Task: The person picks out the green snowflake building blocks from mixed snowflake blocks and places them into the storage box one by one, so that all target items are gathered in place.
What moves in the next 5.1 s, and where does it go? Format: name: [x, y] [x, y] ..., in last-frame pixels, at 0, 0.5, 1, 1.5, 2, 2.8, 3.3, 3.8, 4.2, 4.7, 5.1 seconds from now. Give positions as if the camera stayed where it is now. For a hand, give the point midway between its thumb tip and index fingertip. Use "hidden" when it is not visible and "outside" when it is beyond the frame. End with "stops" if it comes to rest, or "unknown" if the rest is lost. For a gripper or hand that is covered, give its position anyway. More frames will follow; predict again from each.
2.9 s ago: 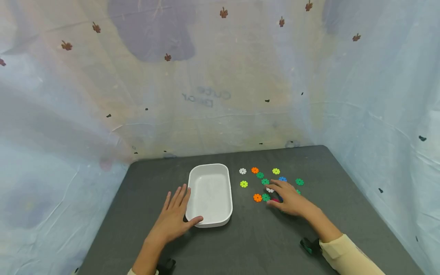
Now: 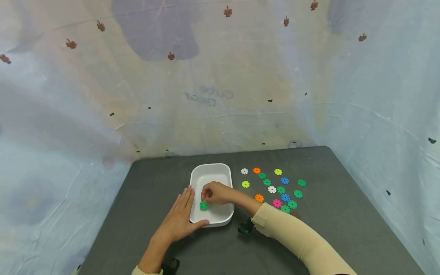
green snowflake block: [262, 176] [262, 176] [262, 176] [262, 176] [262, 176] [259, 176] [241, 173] [218, 184] [205, 193] [201, 199] [201, 200]
right hand: [202, 202] [199, 204] [210, 188] [240, 171] [259, 173] [258, 173] [240, 171] [216, 182] [203, 191] [199, 196] [200, 192]

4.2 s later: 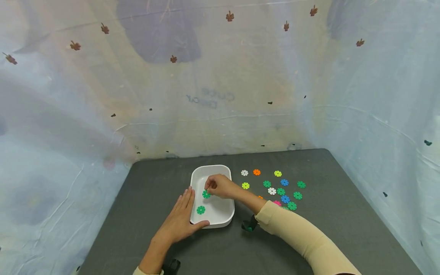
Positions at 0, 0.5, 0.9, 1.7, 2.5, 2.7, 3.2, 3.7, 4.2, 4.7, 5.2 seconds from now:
green snowflake block: [267, 184] [267, 184] [267, 184] hidden [267, 183] [267, 183] [260, 181] [237, 178] [213, 186] [205, 192] [203, 192]
right hand: [204, 192] [200, 197] [201, 193] [240, 177] [265, 185] [264, 185] [258, 179] [235, 177] [210, 184] [203, 188] [202, 189]

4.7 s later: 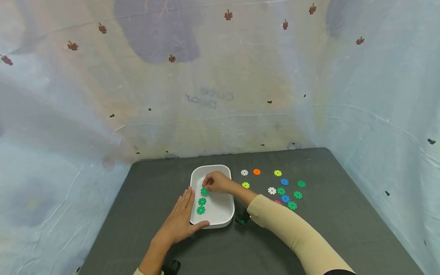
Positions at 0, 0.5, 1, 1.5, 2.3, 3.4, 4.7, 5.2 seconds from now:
green snowflake block: [281, 191] [281, 191] [281, 191] [281, 191] [281, 191] [273, 184] [208, 182] [205, 185]
right hand: [202, 188] [202, 189] [203, 184] [228, 176] [273, 184] [271, 184] [207, 181] [205, 184]

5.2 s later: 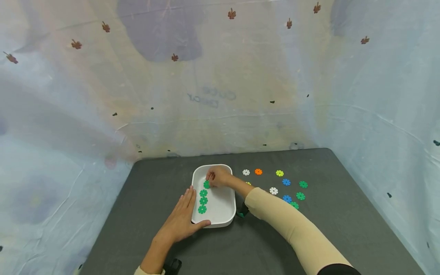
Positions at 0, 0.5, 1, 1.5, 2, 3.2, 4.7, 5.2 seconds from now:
green snowflake block: [287, 211] [287, 211] [287, 211] [287, 211] [287, 211] [262, 195] [213, 207] [213, 208]
right hand: [207, 183] [205, 179] [230, 171] [262, 179] [279, 201] [261, 195] [208, 204] [210, 198]

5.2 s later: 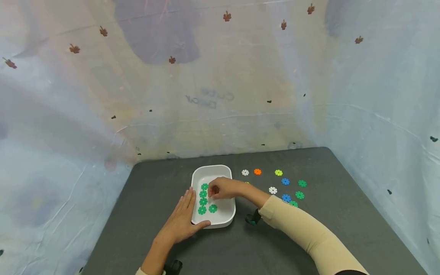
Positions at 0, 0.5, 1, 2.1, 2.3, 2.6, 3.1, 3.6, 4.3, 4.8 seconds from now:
green snowflake block: [294, 204] [294, 204] [294, 204] [292, 203] [286, 197] [272, 189] [241, 186] [218, 191] [213, 199] [213, 200]
right hand: [209, 199] [241, 187] [274, 190] [290, 202] [284, 195] [271, 187] [239, 186] [215, 190] [209, 197] [209, 193]

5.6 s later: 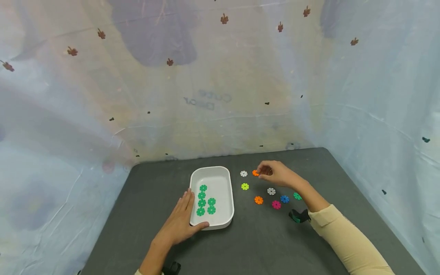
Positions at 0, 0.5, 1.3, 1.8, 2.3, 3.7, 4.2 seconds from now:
green snowflake block: [297, 196] [297, 196] [297, 195] [279, 186] [245, 182] [211, 192] [211, 194]
right hand: [256, 178] [288, 185] [296, 197] [279, 184] [245, 181] [207, 189] [208, 188]

